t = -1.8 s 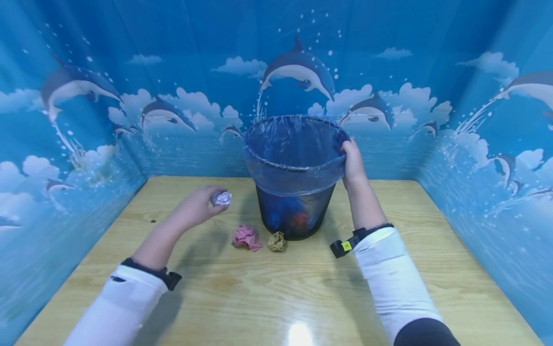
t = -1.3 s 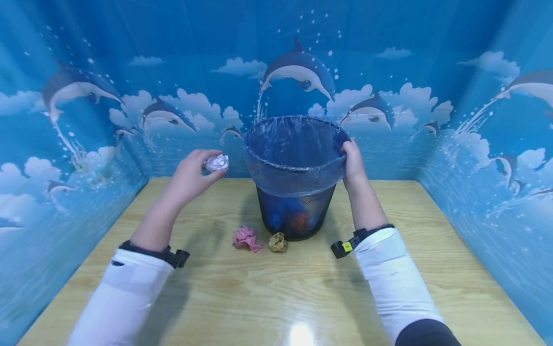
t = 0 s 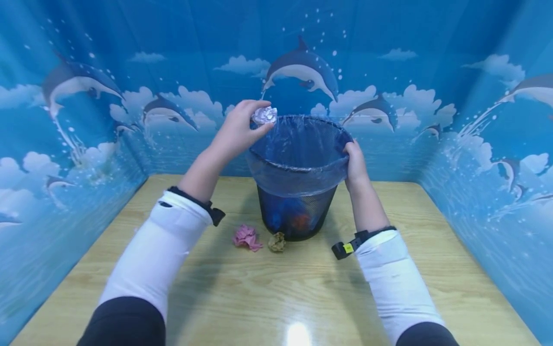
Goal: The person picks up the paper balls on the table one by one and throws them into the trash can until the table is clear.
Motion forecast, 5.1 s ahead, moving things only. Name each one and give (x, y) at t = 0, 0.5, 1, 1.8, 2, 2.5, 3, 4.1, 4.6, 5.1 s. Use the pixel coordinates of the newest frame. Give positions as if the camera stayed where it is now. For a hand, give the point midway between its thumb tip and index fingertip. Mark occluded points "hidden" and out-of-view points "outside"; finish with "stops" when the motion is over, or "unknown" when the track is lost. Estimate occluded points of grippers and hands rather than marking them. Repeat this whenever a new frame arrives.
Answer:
silver foil paper ball: (265, 115) (283, 126) (289, 132) hidden hidden hidden hidden hidden hidden hidden
left hand: (271, 114) (289, 125) (294, 128) (283, 126) (277, 127) unknown

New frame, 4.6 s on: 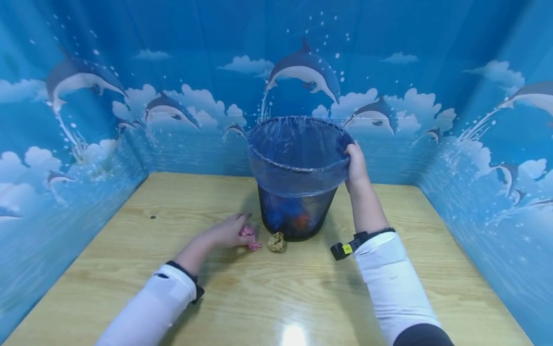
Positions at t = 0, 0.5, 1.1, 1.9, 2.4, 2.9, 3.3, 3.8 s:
pink paper ball: (249, 236) (249, 237) (249, 239) (246, 229) (241, 210) (235, 197) (230, 187) (224, 169)
left hand: (251, 226) (252, 236) (251, 238) (248, 227) (244, 207) (238, 195) (232, 183) (225, 166)

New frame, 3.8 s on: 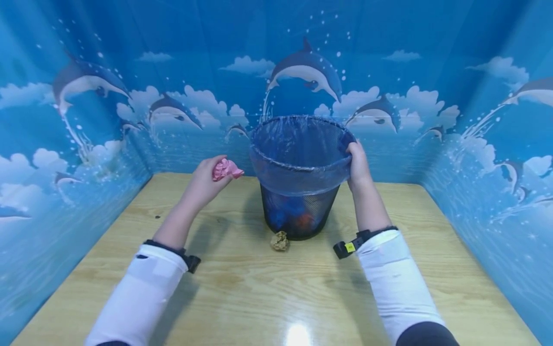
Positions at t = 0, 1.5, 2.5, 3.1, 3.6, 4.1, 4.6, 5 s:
pink paper ball: (226, 169) (258, 119) (289, 134) hidden hidden hidden hidden hidden
left hand: (227, 166) (259, 114) (291, 130) (292, 125) (276, 127) (251, 137) (242, 167) (250, 187)

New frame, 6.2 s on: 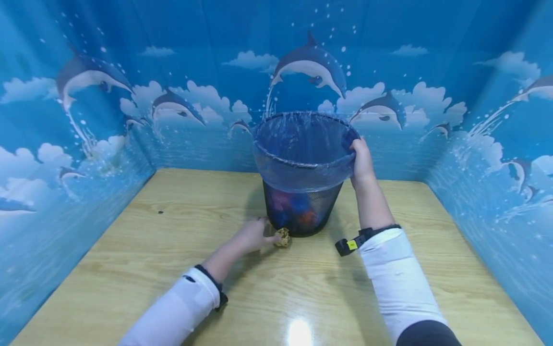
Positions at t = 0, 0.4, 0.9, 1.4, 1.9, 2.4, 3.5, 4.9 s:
gold foil paper ball: (283, 237) (282, 236) (280, 236) (277, 234) (267, 226) (252, 207) (230, 150) (286, 116)
left hand: (272, 227) (278, 242) (280, 238) (277, 236) (266, 229) (252, 209) (228, 150) (284, 116)

